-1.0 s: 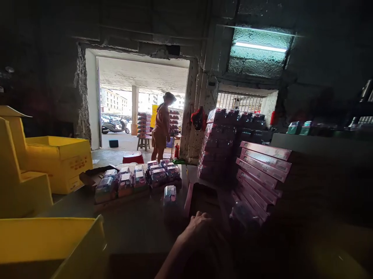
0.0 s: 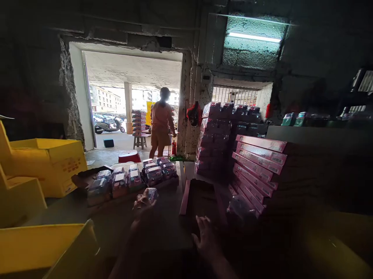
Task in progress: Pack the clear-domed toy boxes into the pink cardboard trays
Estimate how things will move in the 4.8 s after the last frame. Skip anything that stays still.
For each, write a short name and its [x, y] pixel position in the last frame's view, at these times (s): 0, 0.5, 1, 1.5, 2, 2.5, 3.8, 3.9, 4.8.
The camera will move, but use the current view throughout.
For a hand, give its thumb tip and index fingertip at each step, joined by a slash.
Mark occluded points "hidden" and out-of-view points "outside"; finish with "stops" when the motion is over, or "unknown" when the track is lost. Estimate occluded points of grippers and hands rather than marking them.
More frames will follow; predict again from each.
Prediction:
clear-domed toy box: [153, 199] [148, 201] [188, 184] [212, 203] [203, 195] hidden [199, 188] [200, 189] [195, 186]
pink cardboard tray: [202, 203] [202, 203] [202, 203] [202, 213] [202, 216] [200, 218] [199, 220] [201, 219] [205, 214]
right hand: [196, 233]/[196, 217] [200, 247]/[200, 233] [206, 213]/[213, 202] [209, 201]/[222, 193] [205, 197]/[212, 182] unknown

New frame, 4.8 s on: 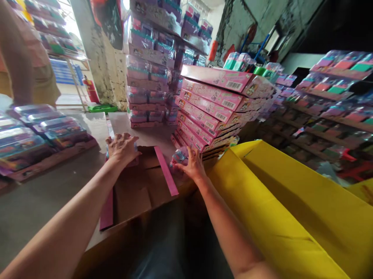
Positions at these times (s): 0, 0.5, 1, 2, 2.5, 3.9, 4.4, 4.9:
clear-domed toy box: [124, 151] [125, 155] [124, 159] [123, 158] [122, 155] [120, 151] stops
clear-domed toy box: [181, 159] [168, 144] [151, 150] [149, 146] [148, 143] [150, 143] [150, 143] [147, 146]
pink cardboard tray: [139, 186] [139, 186] [139, 186] [139, 186] [139, 186] [147, 172] [145, 178] [144, 179]
left hand: [140, 150]/[138, 139] [138, 153]/[139, 139] [134, 154]/[139, 140] [136, 156]/[140, 139] [137, 155]/[138, 139] [121, 174]/[116, 170] unknown
right hand: [177, 162]/[187, 145] [173, 150]/[181, 133] [153, 158]/[160, 140] [146, 168]/[137, 164] [145, 169]/[141, 163] [121, 193]/[124, 194] [118, 228]/[116, 212] [144, 144]/[147, 135]

